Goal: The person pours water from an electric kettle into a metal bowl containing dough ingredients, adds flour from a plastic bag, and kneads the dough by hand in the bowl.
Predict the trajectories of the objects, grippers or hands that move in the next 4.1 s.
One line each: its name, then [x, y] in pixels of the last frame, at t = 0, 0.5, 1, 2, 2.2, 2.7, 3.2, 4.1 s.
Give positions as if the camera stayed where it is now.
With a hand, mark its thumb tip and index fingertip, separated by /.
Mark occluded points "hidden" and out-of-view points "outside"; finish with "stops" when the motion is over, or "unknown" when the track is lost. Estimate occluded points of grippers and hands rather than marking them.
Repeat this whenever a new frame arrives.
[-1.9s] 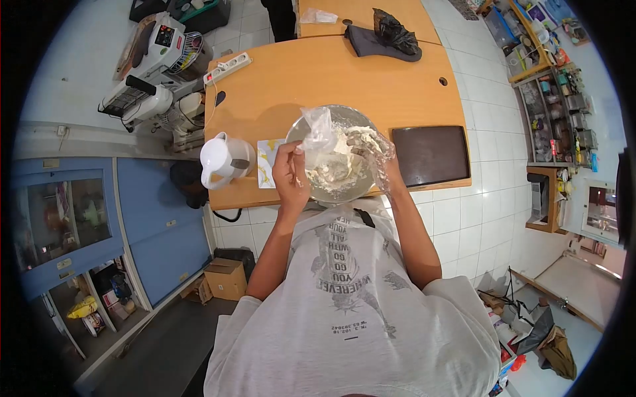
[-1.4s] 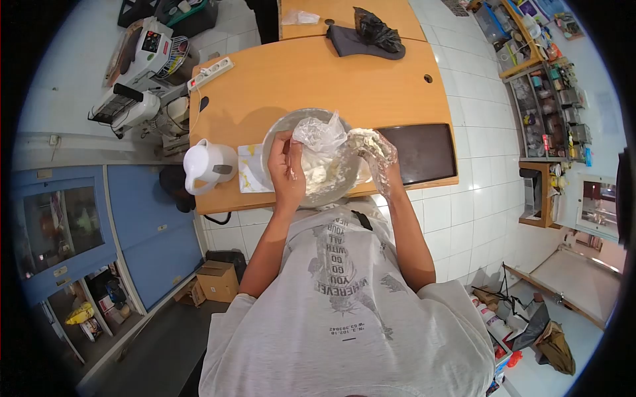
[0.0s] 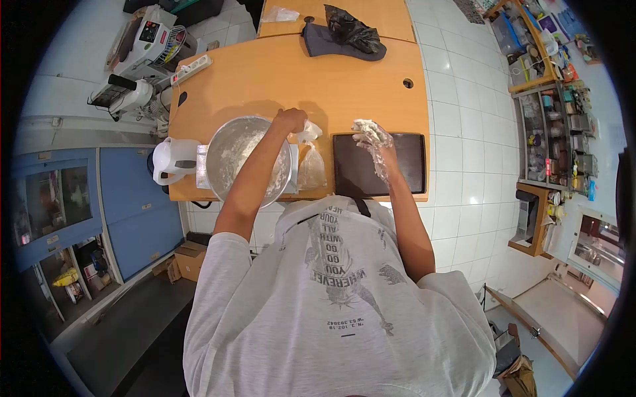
left hand: [295, 123]/[298, 122] [292, 139]/[297, 136] [287, 138]/[293, 125] [214, 158]/[210, 136] [217, 158]/[212, 136] [216, 156]/[213, 136] stops
right hand: [367, 126]/[359, 121] [359, 126]/[351, 121] [341, 129]/[332, 125] [255, 177]/[245, 156] [254, 172]/[247, 149] [266, 185]/[256, 165] [258, 169]/[251, 148] [259, 179]/[237, 159]

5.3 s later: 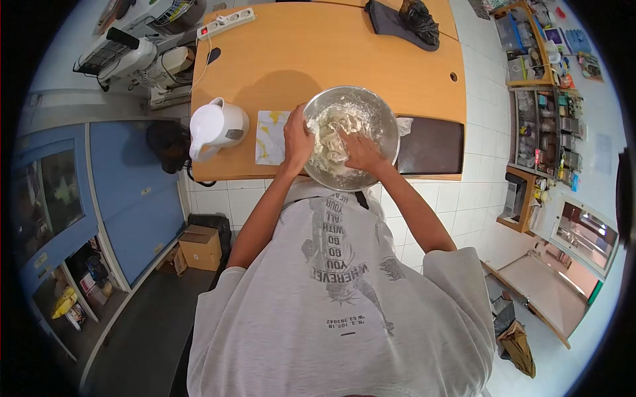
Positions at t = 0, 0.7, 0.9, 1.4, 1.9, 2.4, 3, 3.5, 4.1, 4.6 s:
lump of dough: [334, 141] [333, 126] [333, 132] [342, 154] [325, 132] [331, 140] [330, 153] [324, 131] [346, 157] [342, 158]
right hand: [346, 158]/[336, 128] [333, 135]/[340, 111] [339, 149]/[342, 113] [359, 168]/[341, 138] [325, 145]/[323, 119] [340, 152]/[335, 117] [347, 168]/[324, 142] [327, 143]/[331, 113] [360, 162]/[341, 142] [358, 173]/[335, 159]

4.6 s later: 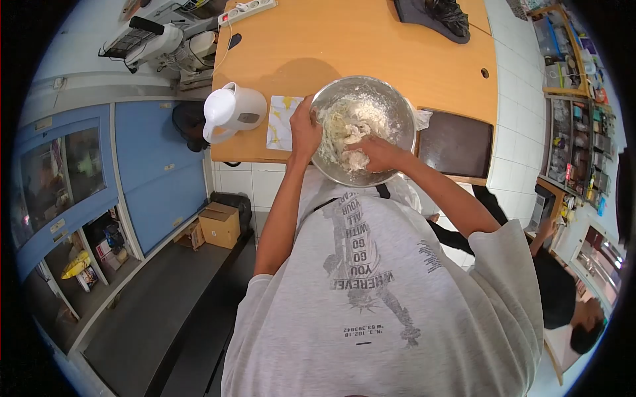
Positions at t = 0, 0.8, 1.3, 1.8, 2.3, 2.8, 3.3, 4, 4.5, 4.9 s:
lump of dough: [353, 149] [344, 130] [350, 142] [335, 125] [344, 127] [345, 137] [344, 111] [364, 142] [354, 145] [338, 118]
right hand: [368, 165]/[345, 149] [348, 150]/[355, 118] [370, 145]/[339, 124] [343, 133]/[332, 105] [354, 152]/[358, 113] [356, 143]/[346, 107] [343, 120]/[362, 91] [384, 154]/[365, 118] [368, 151]/[351, 129] [342, 133]/[350, 99]

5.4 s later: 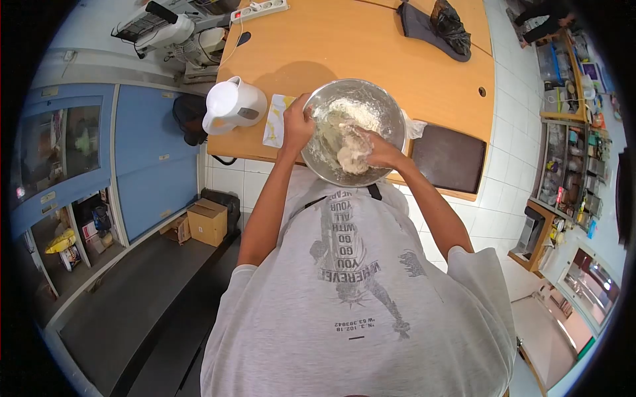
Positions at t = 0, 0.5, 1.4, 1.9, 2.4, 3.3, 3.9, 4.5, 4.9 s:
lump of dough: [353, 152] [346, 149] [340, 138] [330, 128] [344, 137] [341, 129] [361, 131] [356, 121] [345, 123]
right hand: [363, 158]/[350, 126] [359, 156]/[342, 130] [353, 144]/[342, 116] [336, 136]/[339, 107] [358, 153]/[355, 118] [343, 141]/[348, 112] [372, 151]/[384, 114] [354, 135]/[342, 118] [340, 156]/[333, 125]

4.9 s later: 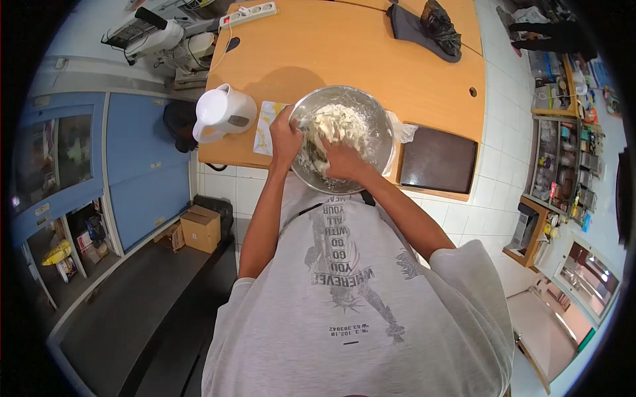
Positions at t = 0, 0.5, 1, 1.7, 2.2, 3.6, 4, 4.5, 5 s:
lump of dough: [335, 129] [346, 140] [340, 126] [335, 140] [325, 141] [339, 148] [329, 147] [323, 140] [341, 148]
right hand: [330, 162]/[323, 132] [357, 154]/[358, 121] [330, 155]/[332, 123] [346, 153]/[339, 120] [324, 160]/[323, 128] [353, 156]/[343, 125] [336, 168]/[324, 147] [331, 150]/[318, 125] [357, 168]/[341, 135]

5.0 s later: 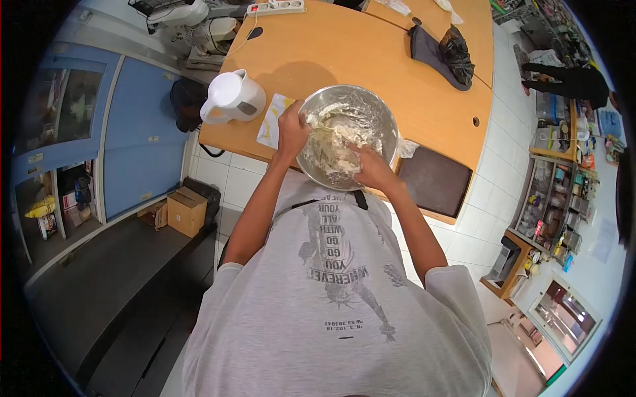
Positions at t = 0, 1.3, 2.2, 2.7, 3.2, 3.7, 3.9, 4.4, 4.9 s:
lump of dough: [345, 151] [340, 151] [337, 144] [340, 149] [337, 148] [329, 149] [331, 149] stops
right hand: [357, 173]/[347, 138] [352, 172]/[345, 133] [340, 167]/[330, 151] [353, 155]/[340, 138] [349, 166]/[342, 132] [334, 164]/[324, 138] [333, 162]/[323, 140] [342, 175]/[330, 152] [344, 168]/[328, 144]

